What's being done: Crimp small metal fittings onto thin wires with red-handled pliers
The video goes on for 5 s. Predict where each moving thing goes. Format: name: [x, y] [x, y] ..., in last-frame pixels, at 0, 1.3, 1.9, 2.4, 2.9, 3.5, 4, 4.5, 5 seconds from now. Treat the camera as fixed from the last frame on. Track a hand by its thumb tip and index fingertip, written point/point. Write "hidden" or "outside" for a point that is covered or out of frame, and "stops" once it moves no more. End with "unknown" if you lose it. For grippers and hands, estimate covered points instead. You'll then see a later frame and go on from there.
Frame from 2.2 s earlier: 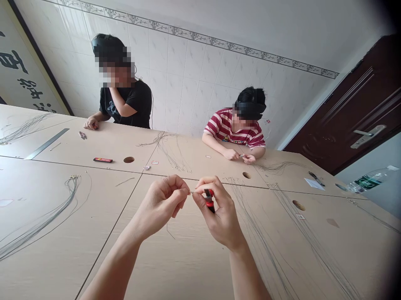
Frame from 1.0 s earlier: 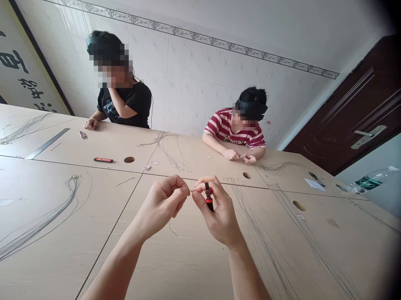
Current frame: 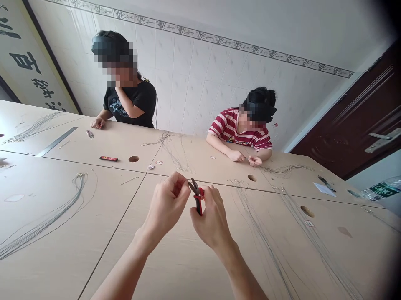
red-handled pliers: [197, 196] [204, 195] [209, 198] [208, 195] [208, 195] [206, 196] [206, 195] [204, 196] [212, 193]
thin wire with metal fitting: [189, 182] [196, 183] [201, 192] [197, 189] [192, 178] [193, 183] [189, 184] [190, 179] [205, 189]
left hand: [185, 185]/[184, 194] [193, 189]/[191, 197] [198, 194]/[179, 204] [196, 190]/[180, 202] [183, 170]/[189, 176] [174, 170]/[166, 192] [173, 171]/[163, 191] [169, 170]/[159, 191] [206, 187]/[207, 204]
right hand: [198, 209]/[195, 198] [202, 206]/[204, 205] [207, 209]/[212, 209] [205, 205]/[209, 204] [203, 206]/[207, 206] [202, 211]/[208, 209] [202, 208]/[205, 207] [201, 210]/[205, 208] [209, 206]/[211, 204]

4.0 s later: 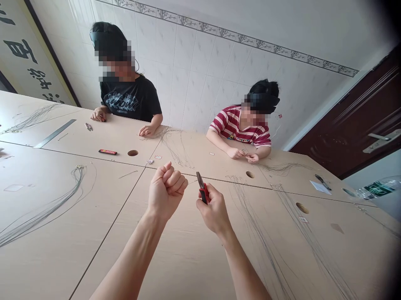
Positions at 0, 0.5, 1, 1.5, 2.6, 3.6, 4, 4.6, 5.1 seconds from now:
red-handled pliers: [203, 189] [202, 190] [210, 188] [209, 191] [206, 192] [214, 192] [209, 194] [209, 197] [207, 198]
thin wire with metal fitting: [187, 178] [188, 173] [202, 182] [201, 187] [197, 191] [196, 193] [195, 195] stops
left hand: [171, 165]/[161, 184] [167, 163]/[157, 183] [203, 181]/[204, 197] [199, 187]/[202, 198] [195, 187]/[195, 200] [195, 193]/[189, 203] [195, 194]/[190, 203] [195, 197]/[193, 199] [197, 198]/[194, 201]

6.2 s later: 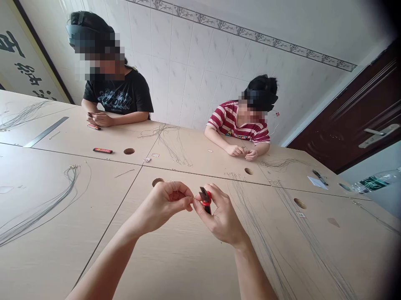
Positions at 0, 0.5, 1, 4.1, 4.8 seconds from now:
thin wire with metal fitting: [193, 198] [194, 199] [194, 197] [158, 215] [191, 196]
left hand: [194, 200]/[194, 202] [192, 203]/[194, 200] [191, 199]/[193, 204] [131, 175]/[136, 168] [191, 196]/[193, 201]
right hand: [197, 200]/[203, 207] [199, 199]/[206, 207] [200, 198]/[208, 207] [192, 191]/[197, 198] [191, 200]/[195, 205]

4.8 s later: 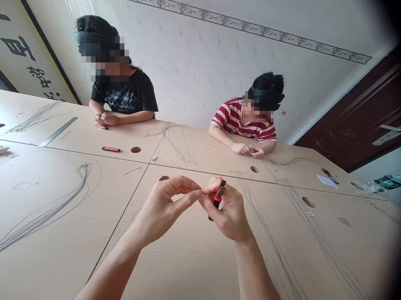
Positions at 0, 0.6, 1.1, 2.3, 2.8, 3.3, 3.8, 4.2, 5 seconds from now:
red-handled pliers: [217, 197] [220, 197] [221, 199] [224, 200] [223, 201] stops
right hand: [200, 195]/[204, 200] [204, 193]/[207, 202] [206, 195]/[210, 204] [205, 199]/[208, 208] stops

